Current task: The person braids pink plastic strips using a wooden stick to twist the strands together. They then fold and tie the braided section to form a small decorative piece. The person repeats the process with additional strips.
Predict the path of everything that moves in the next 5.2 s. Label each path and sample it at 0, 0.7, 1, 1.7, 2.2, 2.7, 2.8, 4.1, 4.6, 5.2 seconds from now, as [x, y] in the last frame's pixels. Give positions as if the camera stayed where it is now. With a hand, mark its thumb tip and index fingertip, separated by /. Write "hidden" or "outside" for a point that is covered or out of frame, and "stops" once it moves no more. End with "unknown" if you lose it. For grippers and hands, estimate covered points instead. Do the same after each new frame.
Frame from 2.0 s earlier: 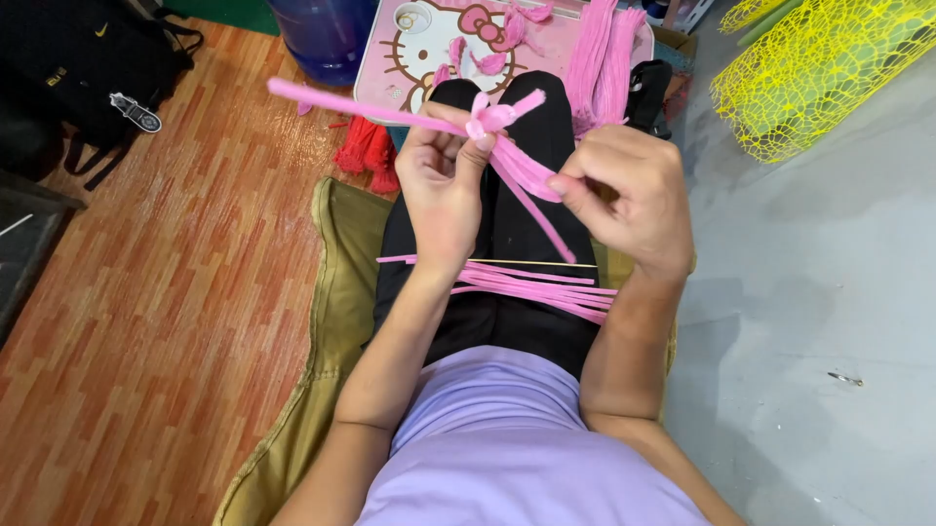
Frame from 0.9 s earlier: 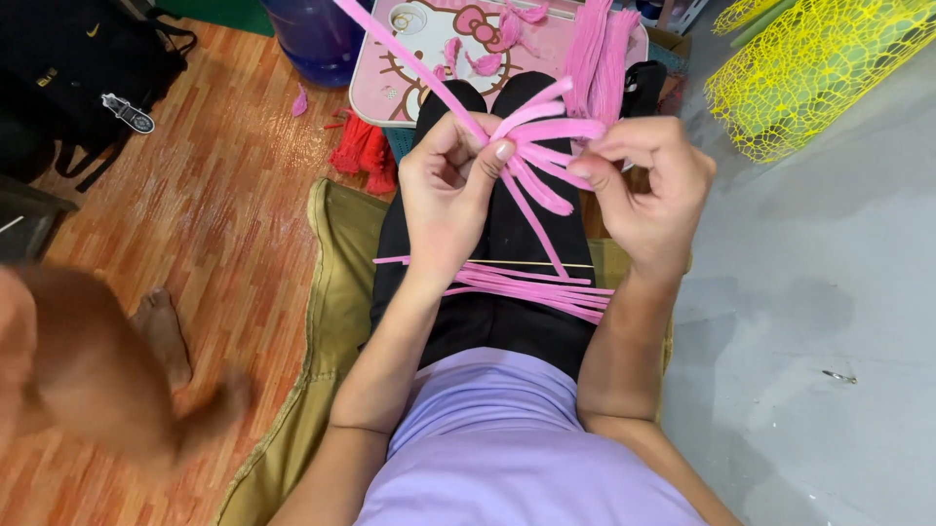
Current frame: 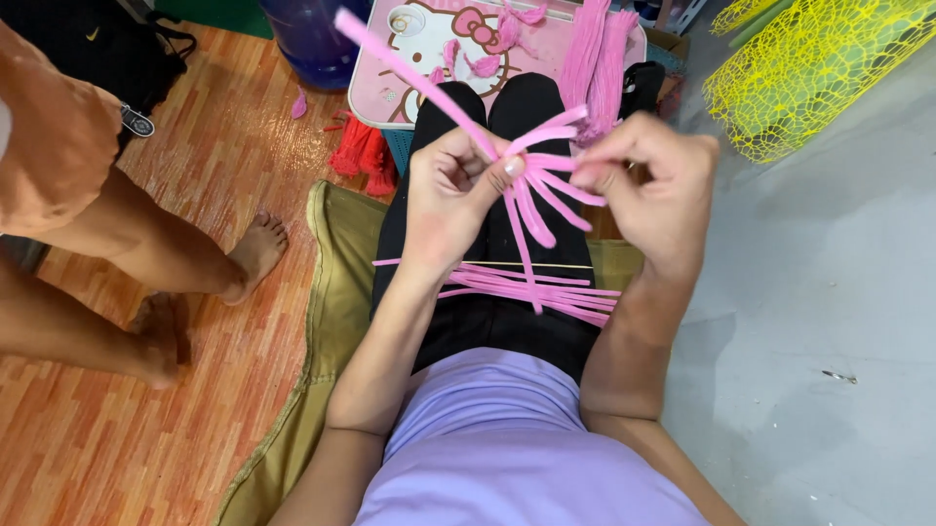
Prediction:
fan-shaped pink pipe cleaner bundle: [528, 164] [537, 173] [542, 185] [464, 115] [442, 115] [478, 151] [491, 160] [506, 190] stops
thin wooden stick: [506, 263] [506, 263] [506, 263] [506, 263] [488, 251] [570, 80] [613, 78] [663, 101] [645, 87] [619, 75]
left hand: [523, 157]/[518, 157] [538, 163]/[533, 166] [543, 179]/[528, 190] [459, 129]/[444, 120] [430, 119]/[433, 111] [471, 138]/[479, 137] [486, 148]/[491, 152] [506, 181]/[509, 185] [504, 179]/[505, 187] [493, 180]/[498, 187]
right hand: [558, 160]/[578, 165] [567, 162]/[576, 184] [578, 139]/[582, 135] [595, 112]/[574, 123] [497, 262]/[502, 261] [587, 106]/[564, 123] [612, 101]/[597, 104] [659, 66]/[635, 35] [643, 88]/[644, 62] [634, 74]/[636, 79]

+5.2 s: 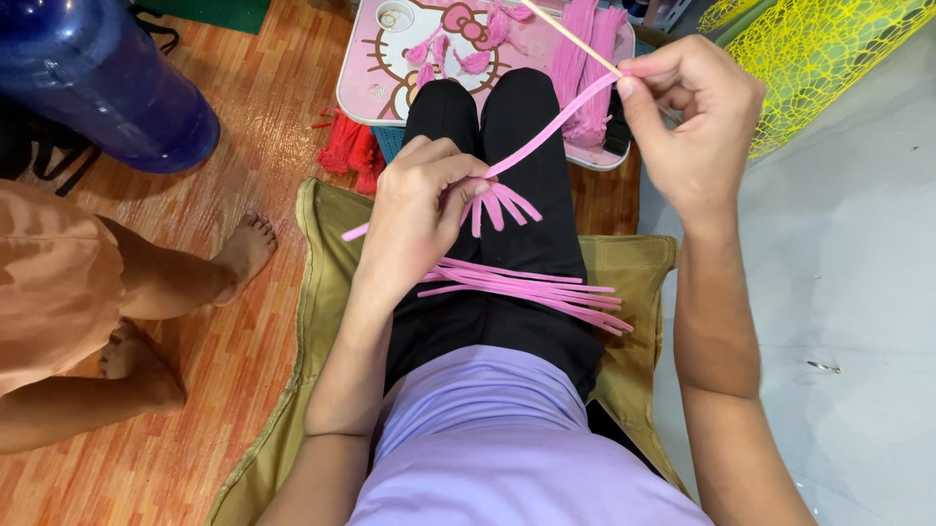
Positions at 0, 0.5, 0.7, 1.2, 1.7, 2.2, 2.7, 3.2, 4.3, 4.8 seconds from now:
fan-shaped pink pipe cleaner bundle: [493, 187] [487, 199] [467, 163] [498, 188] [506, 190] [481, 173] [497, 171] [516, 175] [523, 195] [522, 171]
thin wooden stick: [611, 69] [599, 142] [592, 200] [562, 204] [634, 127] [538, 253] [610, 195] [621, 177] [616, 210] [623, 191]
left hand: [485, 176]/[490, 183] [474, 185]/[465, 207] [456, 137]/[449, 160] [487, 172]/[488, 192] [498, 172]/[497, 191] [479, 148]/[475, 163] [489, 168]/[479, 167] [510, 176]/[494, 185] [518, 181]/[508, 184] [510, 166]/[502, 173]
right hand: [624, 69]/[627, 75] [574, 119]/[577, 132] [550, 185]/[557, 204] [556, 208]/[555, 206] [611, 115]/[613, 113] [521, 260]/[528, 268] [577, 200]/[570, 204] [588, 170]/[575, 172] [575, 227]/[579, 228] [588, 183]/[582, 188]

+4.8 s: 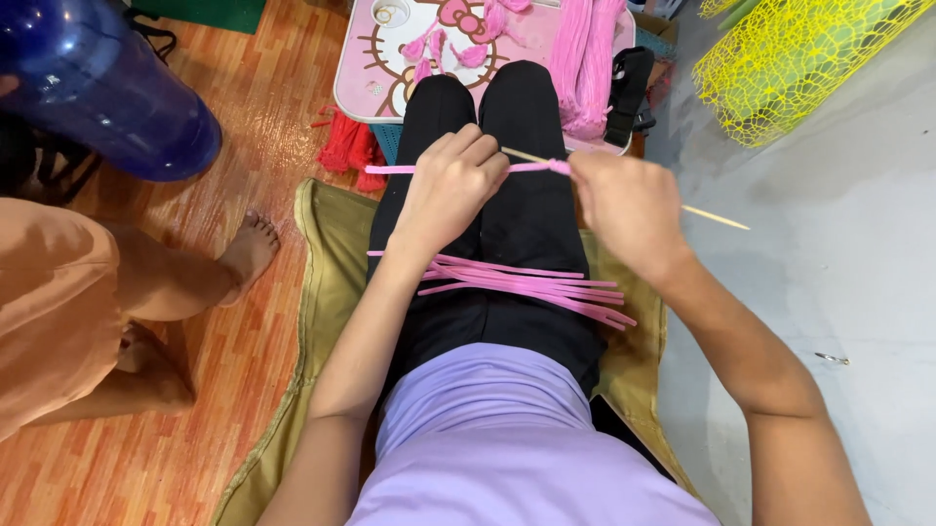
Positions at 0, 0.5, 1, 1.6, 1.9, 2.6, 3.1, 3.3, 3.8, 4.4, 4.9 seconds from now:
fan-shaped pink pipe cleaner bundle: [519, 168] [526, 197] [519, 173] [512, 158] [525, 200] [514, 158] [516, 185] [510, 166] [507, 156] [504, 155] [499, 155]
thin wooden stick: [622, 187] [585, 194] [607, 191] [581, 172] [607, 199] [592, 191] [592, 162] [563, 154] [576, 156] [574, 157] [571, 146]
left hand: [507, 164]/[499, 171] [527, 196]/[516, 200] [497, 170]/[493, 173] [502, 170]/[496, 173] [520, 179]/[508, 188] [501, 153]/[495, 165] [515, 179]/[515, 181] [506, 158]/[507, 150] [502, 143]/[506, 143] [497, 144]/[500, 144] [494, 144]/[492, 138]
right hand: [586, 179]/[581, 184] [555, 200]/[555, 202] [569, 184]/[567, 187] [560, 167]/[558, 161] [566, 197]/[556, 206] [555, 172]/[553, 181] [566, 168]/[568, 172] [556, 157]/[550, 158] [560, 146]/[548, 146] [555, 156]/[543, 149] [561, 140]/[564, 145]

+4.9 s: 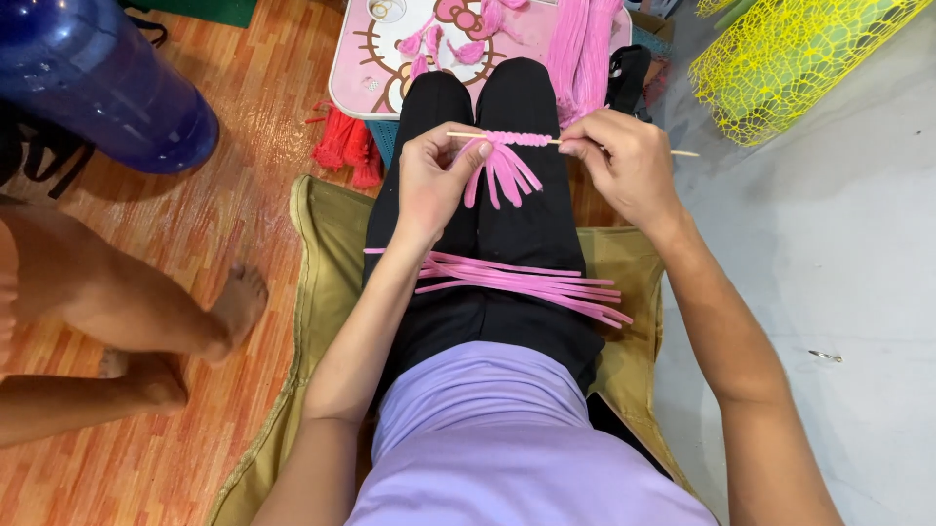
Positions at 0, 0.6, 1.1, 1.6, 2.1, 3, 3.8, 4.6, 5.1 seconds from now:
fan-shaped pink pipe cleaner bundle: [497, 152] [445, 118] [484, 147] [489, 153] [493, 157] [461, 101] [412, 87] [408, 97] [421, 102]
thin wooden stick: [570, 143] [629, 119] [645, 53] [597, 84] [590, 89] [698, 128] [648, 81] [605, 91] [609, 91]
left hand: [492, 140]/[491, 134] [433, 110]/[435, 108] [474, 144]/[480, 139] [482, 151]/[489, 146] [487, 154]/[494, 152] [441, 94]/[447, 92] [398, 106]/[386, 103] [418, 113]/[390, 106] [430, 116]/[404, 111]
right hand: [561, 137]/[563, 142] [630, 112]/[629, 129] [560, 129]/[566, 109] [540, 135]/[547, 121] [542, 124]/[559, 132] [627, 97]/[618, 111] [645, 62]/[613, 75] [610, 67]/[582, 18] [614, 55]/[586, 27]

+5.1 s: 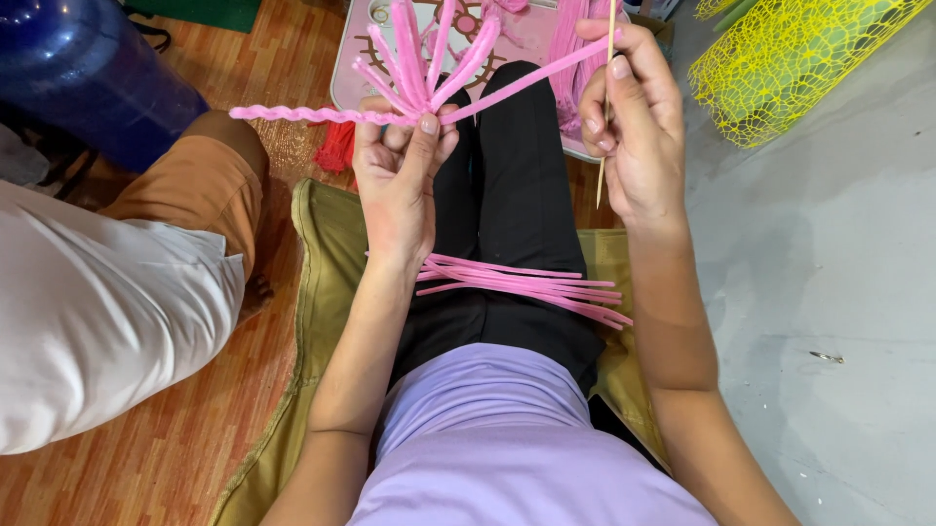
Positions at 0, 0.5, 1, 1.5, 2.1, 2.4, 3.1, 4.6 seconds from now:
fan-shaped pink pipe cleaner bundle: [421, 107] [420, 108] [451, 132] [420, 112] [460, 132] [456, 127] [431, 125] [464, 143]
thin wooden stick: [607, 95] [607, 87] [581, 63] [510, 234] [552, 131] [604, 77] [522, 229] [528, 242]
left hand: [430, 120]/[405, 116] [429, 121]/[410, 104] [464, 147]/[462, 141] [424, 122]/[419, 119] [474, 138]/[473, 130] [471, 136]/[462, 138] [442, 130]/[427, 135] [470, 150]/[464, 152]
right hand: [612, 59]/[585, 32] [607, 55]/[584, 48] [595, 78]/[577, 75] [506, 239]/[489, 240] [572, 143]/[557, 153] [607, 96]/[594, 116] [508, 229]/[494, 236] [521, 241]/[508, 253]

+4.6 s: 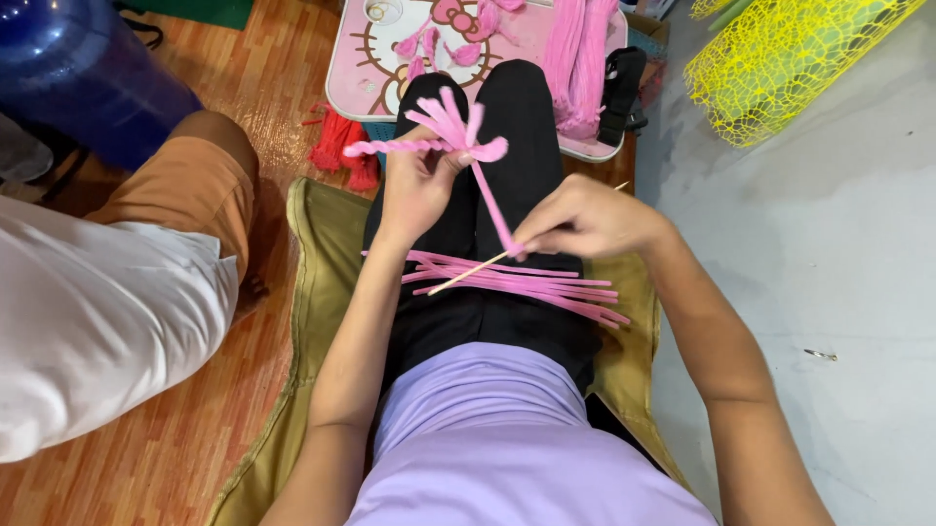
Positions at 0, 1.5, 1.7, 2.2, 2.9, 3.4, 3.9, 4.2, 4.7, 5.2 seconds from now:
fan-shaped pink pipe cleaner bundle: [462, 143] [482, 136] [483, 143] [484, 138] [490, 148] [481, 156] [484, 145] [507, 166] [491, 155] [498, 154]
thin wooden stick: [526, 243] [561, 115] [593, 182] [552, 116] [555, 119] [579, 192] [542, 155] [593, 186] [557, 177] [614, 201]
left hand: [468, 150]/[463, 152] [494, 141]/[489, 141] [493, 137]/[491, 145] [503, 145]/[497, 147] [512, 144]/[511, 144] [484, 166]/[481, 165] [502, 149]/[502, 145] [504, 157]/[513, 160] [508, 157]/[504, 151] [477, 137]/[489, 148]
right hand: [519, 242]/[507, 254] [567, 134]/[548, 135] [557, 172]/[544, 172] [563, 141]/[543, 146] [574, 144]/[553, 138] [554, 188]/[528, 190] [553, 167]/[549, 153] [552, 172]/[539, 158] [541, 178]/[533, 168] [534, 169]/[531, 185]

